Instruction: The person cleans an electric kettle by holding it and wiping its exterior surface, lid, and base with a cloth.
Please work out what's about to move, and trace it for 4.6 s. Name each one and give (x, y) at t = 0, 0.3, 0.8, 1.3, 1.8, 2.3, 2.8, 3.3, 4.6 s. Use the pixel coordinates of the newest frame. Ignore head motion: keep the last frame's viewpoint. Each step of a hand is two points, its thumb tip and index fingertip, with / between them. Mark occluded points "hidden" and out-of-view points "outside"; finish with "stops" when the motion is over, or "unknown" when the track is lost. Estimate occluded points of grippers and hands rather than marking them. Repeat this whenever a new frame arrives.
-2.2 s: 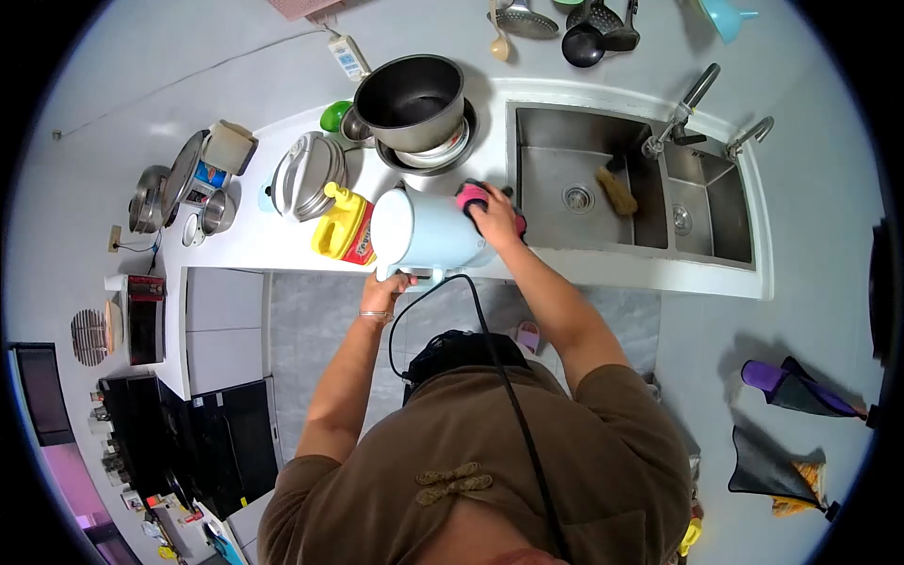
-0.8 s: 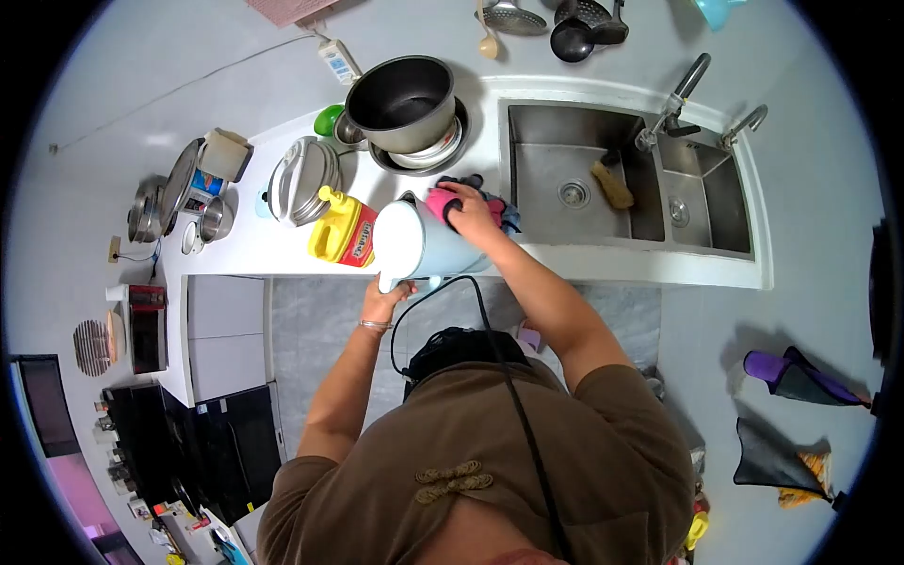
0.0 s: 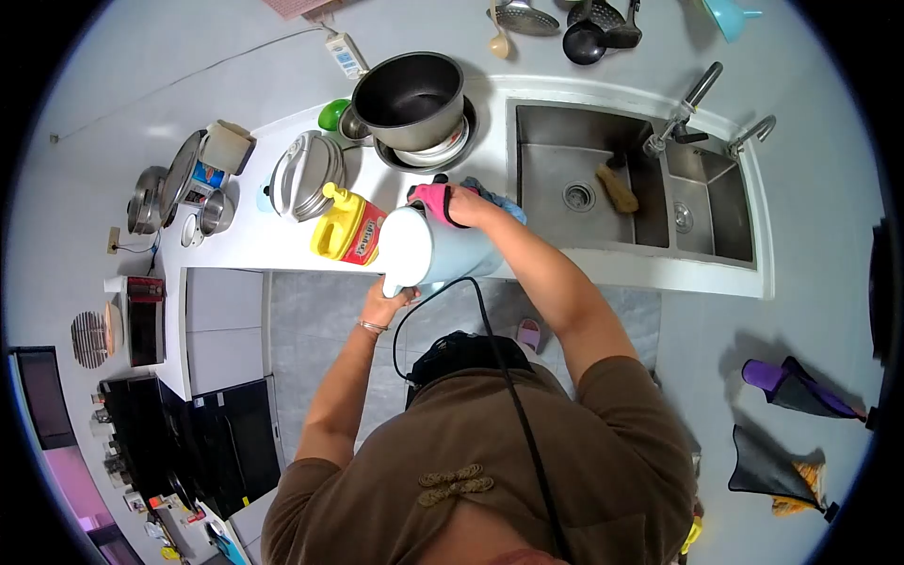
pink and dark gray cloth: (435, 199) (420, 200) (467, 205) (497, 196) (454, 216) (473, 195) (483, 203) (508, 199) (480, 179)
left hand: (409, 293)/(410, 284) (411, 296)/(411, 282) (412, 295)/(408, 274) (414, 291)/(412, 272) (414, 287)/(414, 270) (428, 287)/(420, 268) (432, 290)/(422, 266) (427, 282)/(418, 264) (438, 284)/(424, 266)
right hand: (421, 207)/(409, 200) (415, 198)/(412, 202) (457, 200)/(450, 185) (527, 176)/(501, 174) (456, 233)/(440, 190) (470, 201)/(477, 190) (477, 204)/(487, 195) (536, 181)/(506, 172) (478, 171)/(482, 167)

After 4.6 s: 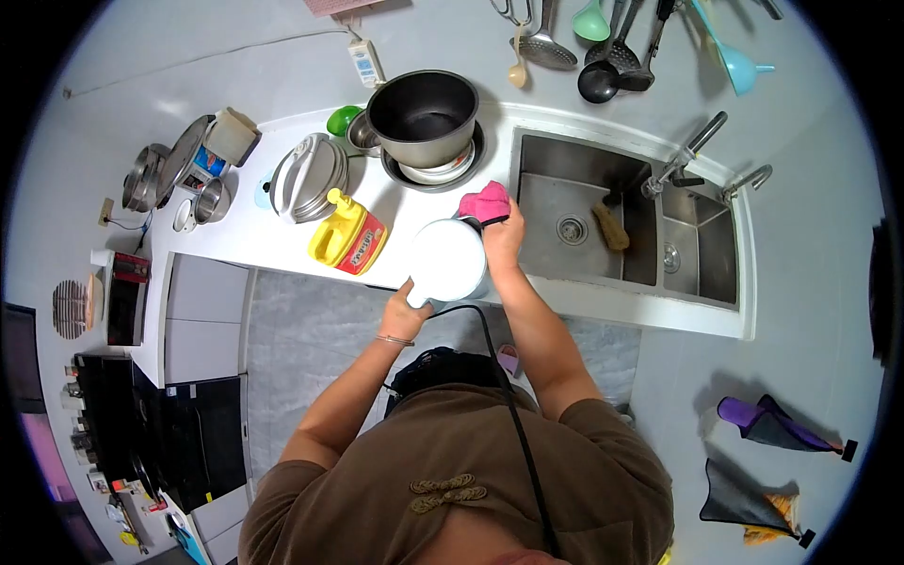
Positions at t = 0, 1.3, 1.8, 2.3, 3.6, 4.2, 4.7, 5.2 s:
light blue electric kettle: (452, 261) (451, 256) (438, 261) (445, 282) (431, 284) (450, 263) (481, 261) (488, 267)
pink and dark gray cloth: (486, 205) (522, 230) (453, 221) (428, 223) (482, 252) (537, 235) (557, 219) (485, 230)
left hand: (432, 302)/(420, 282) (421, 296)/(416, 274) (414, 301)/(413, 292) (409, 312)/(411, 292) (398, 323)/(399, 313) (411, 308)/(413, 296) (446, 306)/(441, 257) (460, 323)/(449, 273)
right hand: (485, 197)/(490, 193) (548, 208)/(525, 200) (441, 214)/(431, 216) (423, 224)/(420, 232) (476, 254)/(476, 239) (561, 225)/(551, 221) (583, 208)/(573, 200) (498, 245)/(476, 226)

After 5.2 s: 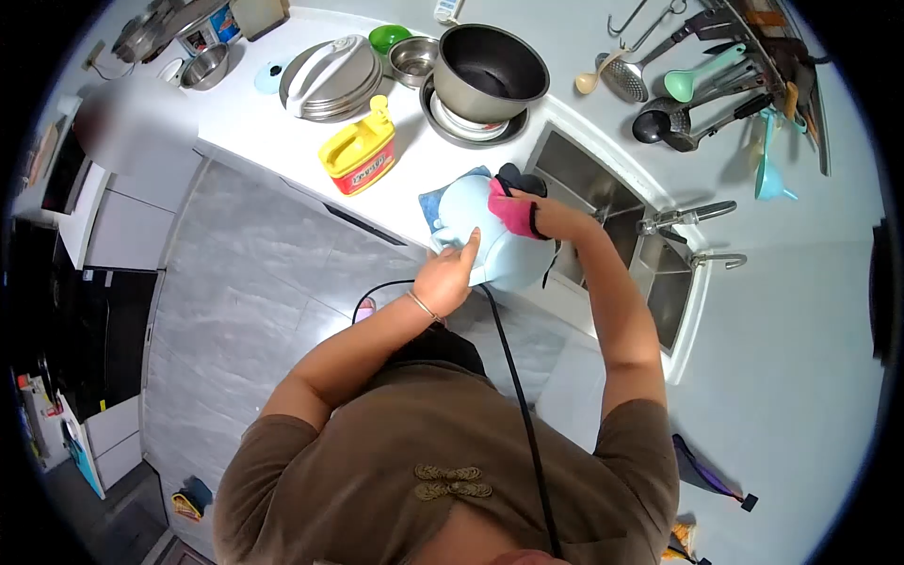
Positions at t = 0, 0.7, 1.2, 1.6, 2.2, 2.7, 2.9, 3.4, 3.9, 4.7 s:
light blue electric kettle: (494, 237) (505, 238) (508, 251) (520, 238) (513, 198) (503, 177) (486, 184) stops
pink and dark gray cloth: (516, 203) (489, 193) (457, 189) (471, 196) (490, 167) (468, 147) (461, 147) stops
left hand: (462, 283)/(474, 230) (463, 273)/(476, 230) (469, 270)/(484, 230) (466, 269)/(485, 235) (457, 236)/(461, 202) (443, 208)/(429, 176) (422, 232)/(396, 192) (227, 327)/(242, 323) (263, 329)/(275, 328) (247, 341)/(260, 340)
right hand: (524, 222)/(506, 196) (496, 210)/(477, 202) (454, 211)/(443, 203) (498, 195)/(478, 199) (542, 166)/(512, 154) (504, 152)/(490, 136) (502, 149)/(488, 131) (500, 149)/(484, 131) stops

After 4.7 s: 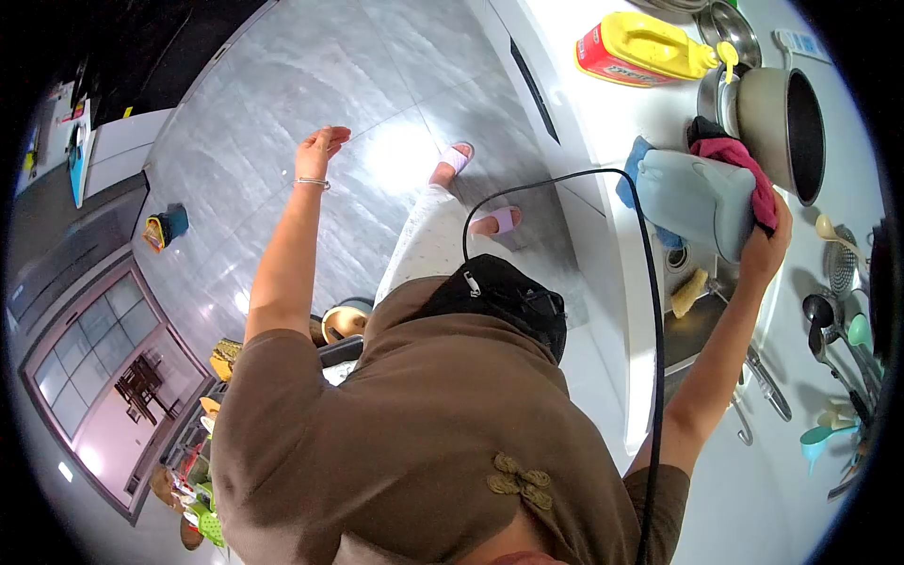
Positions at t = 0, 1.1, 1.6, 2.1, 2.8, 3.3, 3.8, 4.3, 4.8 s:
light blue electric kettle: (695, 202) (695, 202) (701, 192) (717, 207) (712, 215) (718, 222) (719, 224) (720, 226) (726, 241)
pink and dark gray cloth: (737, 167) (776, 191) (809, 311) (764, 322) (637, 220) (637, 217) (629, 209) stops
left hand: (328, 124)/(344, 130) (595, 120)/(602, 120) (701, 205)/(695, 175) (736, 238)/(721, 207) (713, 232)/(692, 181) (714, 242)/(695, 197) (705, 230)/(692, 200) (701, 228)/(689, 204) (714, 248)/(694, 191)
right hand: (764, 217)/(770, 186) (805, 229)/(802, 213) (825, 347)/(831, 321) (766, 359)/(776, 344) (643, 226)/(668, 200) (639, 231)/(674, 209) (642, 211)/(654, 191) (642, 203)/(647, 190) (646, 203)/(654, 185)

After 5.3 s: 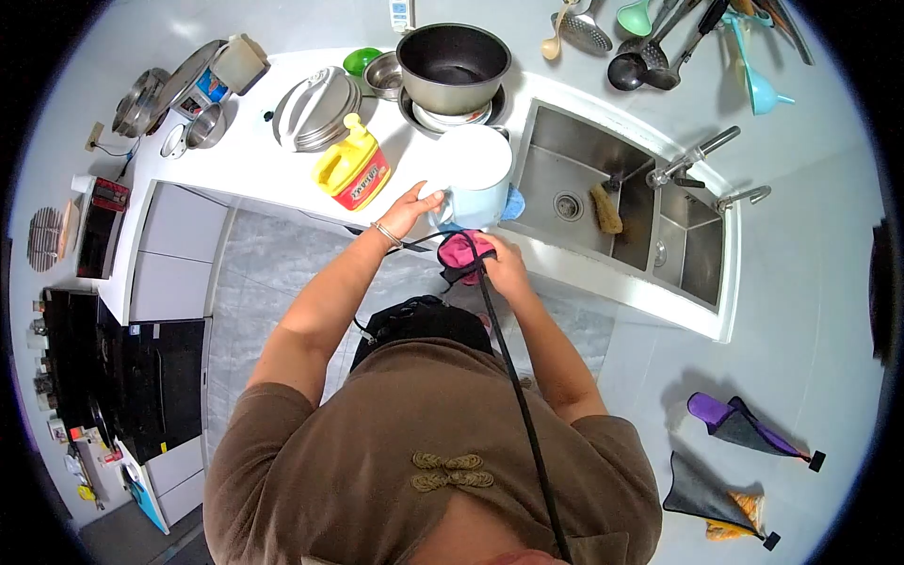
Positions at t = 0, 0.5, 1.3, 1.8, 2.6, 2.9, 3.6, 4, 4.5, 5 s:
light blue electric kettle: (472, 175) (468, 172) (456, 165) (469, 169) (448, 165) (446, 176) (454, 177) (450, 169) stops
pink and dark gray cloth: (462, 257) (457, 247) (437, 214) (440, 223) (418, 226) (384, 235) (446, 162) (436, 168) (442, 171) (449, 192)
left hand: (441, 193)/(442, 192) (419, 217)/(417, 213) (441, 215)/(438, 191) (448, 214)/(446, 202) (420, 225)/(410, 202) (368, 212)/(371, 210) (436, 141)/(455, 142) (432, 148)/(452, 151) (442, 138)/(464, 139) (462, 163)/(468, 163)
right hand: (489, 253)/(482, 235) (477, 226)/(466, 214) (468, 175)/(457, 150) (459, 211)/(443, 194) (413, 213)/(404, 199) (455, 177)/(451, 153) (471, 165)/(475, 138) stops

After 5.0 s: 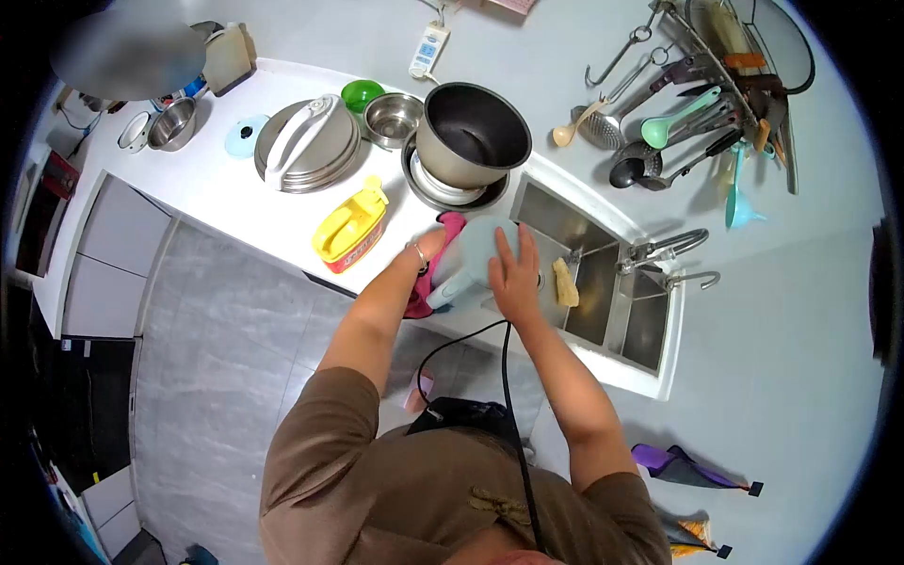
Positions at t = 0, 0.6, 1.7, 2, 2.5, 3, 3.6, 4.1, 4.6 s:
light blue electric kettle: (477, 258) (488, 259) (485, 266) (483, 260) (489, 260) (487, 260) (486, 260) (488, 266) (502, 266)
pink and dark gray cloth: (432, 261) (435, 255) (446, 250) (433, 263) (455, 243) (442, 245) (430, 263) (413, 269) (426, 280)
left hand: (452, 234)/(455, 233) (446, 225)/(455, 235) (464, 215)/(477, 226) (469, 225)/(472, 233) (471, 217)/(488, 215) (461, 239)/(466, 227) (450, 244)/(460, 241) (433, 266)/(431, 259) (473, 276)/(467, 268)
right hand: (494, 262)/(499, 233) (498, 263)/(504, 233) (499, 266)/(505, 236) (496, 264)/(502, 234) (500, 266)/(506, 236) (498, 261)/(503, 230) (497, 261)/(503, 232) (498, 263)/(506, 236) (548, 272)/(548, 254)

